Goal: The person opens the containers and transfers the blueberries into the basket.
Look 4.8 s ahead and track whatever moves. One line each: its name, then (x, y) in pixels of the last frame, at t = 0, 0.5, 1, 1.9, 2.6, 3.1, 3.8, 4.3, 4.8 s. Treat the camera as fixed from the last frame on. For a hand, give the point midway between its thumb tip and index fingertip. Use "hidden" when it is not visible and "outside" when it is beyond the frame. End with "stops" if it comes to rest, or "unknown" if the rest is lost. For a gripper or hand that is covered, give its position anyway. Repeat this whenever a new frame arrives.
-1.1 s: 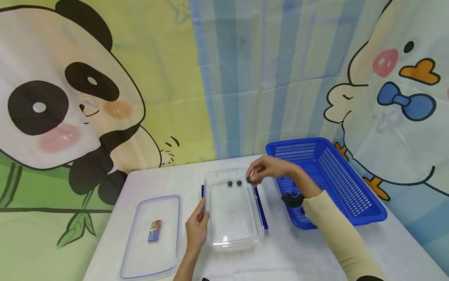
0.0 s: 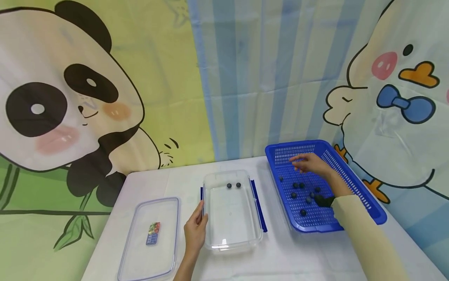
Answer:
dark blueberry: (229, 185) hidden hidden (230, 187) (228, 188) (218, 185) (243, 155) (299, 160) (309, 172)
right hand: (290, 164) (218, 168) (222, 183) (230, 188) (227, 188) (218, 184) (247, 153) (300, 159) (311, 172)

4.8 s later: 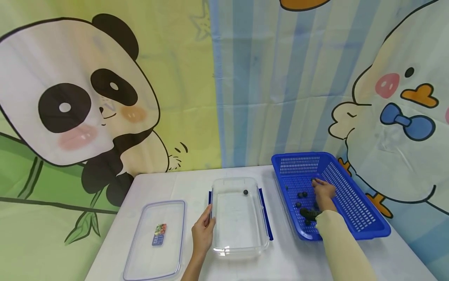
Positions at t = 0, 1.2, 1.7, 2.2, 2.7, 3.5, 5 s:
dark blueberry: (314, 181) (304, 186) stops
right hand: (315, 182) (244, 164) (235, 179) (245, 189) (246, 193) (244, 193) unknown

